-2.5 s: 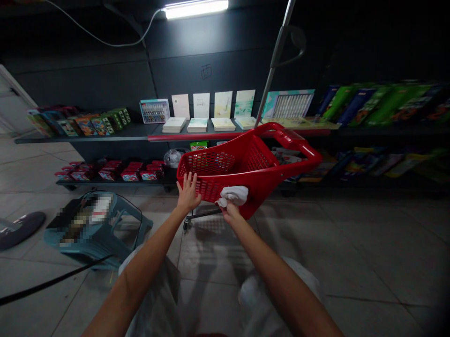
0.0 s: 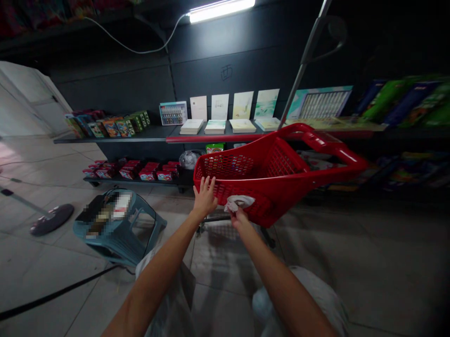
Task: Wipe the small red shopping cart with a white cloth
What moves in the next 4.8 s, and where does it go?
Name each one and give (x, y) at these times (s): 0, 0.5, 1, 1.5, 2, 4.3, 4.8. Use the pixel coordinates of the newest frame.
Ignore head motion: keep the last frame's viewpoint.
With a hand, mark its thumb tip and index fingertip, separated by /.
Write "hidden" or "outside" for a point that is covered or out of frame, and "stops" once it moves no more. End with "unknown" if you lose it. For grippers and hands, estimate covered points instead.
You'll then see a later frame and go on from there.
small red shopping cart: (256, 179) (255, 177) (253, 175) (253, 176) (250, 172) (220, 167) (219, 167)
white cloth: (239, 202) (248, 195) (259, 187) (310, 168) (303, 168) (222, 186) (225, 186)
left hand: (214, 198)/(215, 177) (214, 195)/(215, 176) (211, 196)/(213, 176) (203, 194)/(203, 174) (198, 186)/(195, 169) unknown

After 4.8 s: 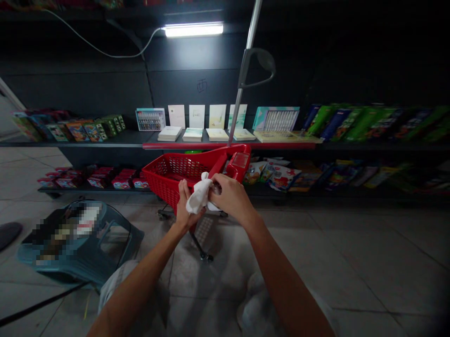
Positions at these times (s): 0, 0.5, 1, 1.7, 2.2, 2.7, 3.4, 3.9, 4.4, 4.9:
small red shopping cart: (195, 175) (189, 177) (189, 184) (189, 188) (198, 188) (203, 189) (201, 190) (195, 191) (190, 190) (190, 192)
white cloth: (200, 194) (206, 184) (225, 177) (240, 164) (254, 165) (260, 167) (257, 166) (251, 175) (199, 197) (221, 192)
right hand: (209, 189)/(210, 188) (213, 185)/(213, 181) (230, 177)/(229, 170) (246, 172)/(247, 169) (261, 174)/(261, 164) (268, 176)/(267, 171) (265, 177)/(266, 172) (260, 179)/(257, 173) (211, 196)/(199, 187) (229, 190)/(221, 186)

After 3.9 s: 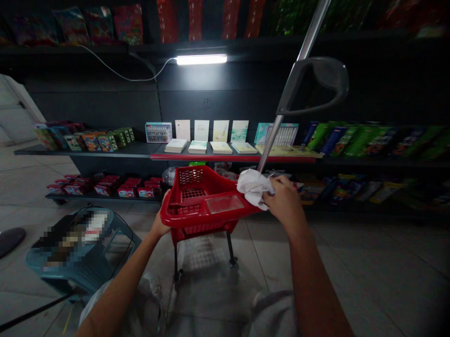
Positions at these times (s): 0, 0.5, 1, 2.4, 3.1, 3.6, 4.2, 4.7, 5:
small red shopping cart: (202, 200) (197, 200) (198, 201) (193, 207) (198, 207) (210, 207) (216, 204) (219, 203) (222, 201)
white cloth: (255, 186) (207, 206) (227, 201) (196, 190) (229, 210) (229, 223) (212, 223) (218, 239) (211, 236)
right hand: (264, 191)/(261, 185) (218, 205)/(207, 196) (235, 200)/(227, 196) (204, 195)/(202, 195) (238, 212)/(231, 212) (237, 223)/(228, 222) (224, 222)/(213, 211) (234, 231)/(219, 222) (226, 228)/(212, 219)

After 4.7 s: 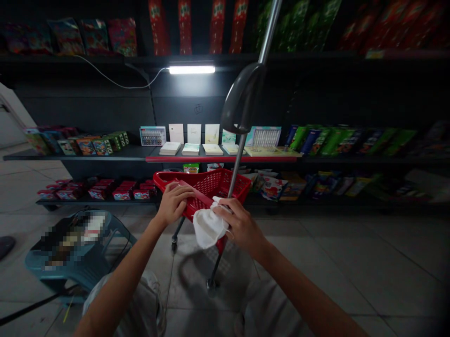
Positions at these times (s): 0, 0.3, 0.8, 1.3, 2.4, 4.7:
white cloth: (210, 226) (203, 224) (199, 222) (201, 207) (228, 208) (218, 190)
left hand: (186, 200)/(196, 198) (182, 200)/(190, 199) (193, 204)/(189, 215) (184, 188)/(180, 199) (216, 207)/(211, 215) (172, 178)/(174, 183)
right hand: (222, 218)/(210, 212) (216, 217)/(204, 209) (205, 215)/(197, 207) (205, 203)/(199, 198) (221, 202)/(222, 200) (221, 193)/(220, 189)

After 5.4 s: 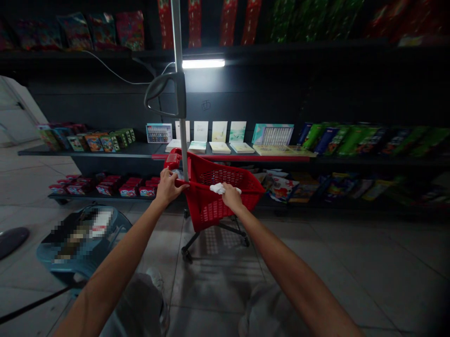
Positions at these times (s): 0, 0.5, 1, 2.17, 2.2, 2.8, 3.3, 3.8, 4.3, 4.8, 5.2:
white cloth: (219, 189) hidden hidden (178, 168) (178, 170) (177, 133) (178, 170) (188, 187) (215, 199) (213, 201) (212, 192)
left hand: (188, 185)/(180, 182) (189, 185)/(181, 182) (188, 187)/(181, 181) (188, 187)/(181, 177) (188, 187)/(181, 174) (190, 186)/(181, 182) (186, 188)/(181, 174) (182, 185)/(179, 181) (184, 187)/(175, 181) (175, 190)/(165, 176) (181, 196)/(160, 182)

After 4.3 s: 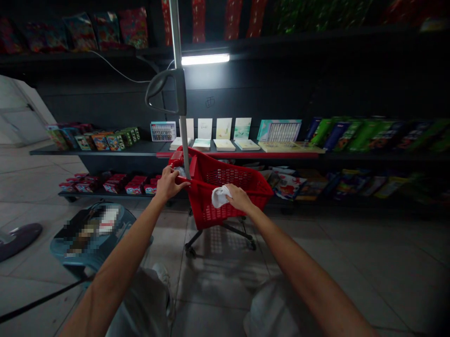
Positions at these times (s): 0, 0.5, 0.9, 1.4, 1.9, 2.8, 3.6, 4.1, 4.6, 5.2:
white cloth: (221, 196) (218, 198) (217, 188) (219, 187) (215, 178) (203, 197) (197, 187) (198, 186) (235, 194) (242, 195)
left hand: (189, 184)/(181, 178) (180, 186)/(171, 173) (186, 193)/(166, 179) (190, 193)/(170, 178) (190, 194)/(169, 179) (187, 194)/(169, 180) (187, 194)/(168, 180) (186, 194)/(167, 179) (185, 194)/(166, 179) (196, 195)/(199, 188)
right hand: (227, 195)/(223, 187) (226, 195)/(223, 190) (223, 186)/(224, 179) (228, 170)/(229, 164) (206, 181)/(207, 173) (204, 191)/(203, 188) (197, 192)/(198, 192) (200, 188)/(203, 190) (238, 194)/(239, 198) (243, 192)/(243, 198)

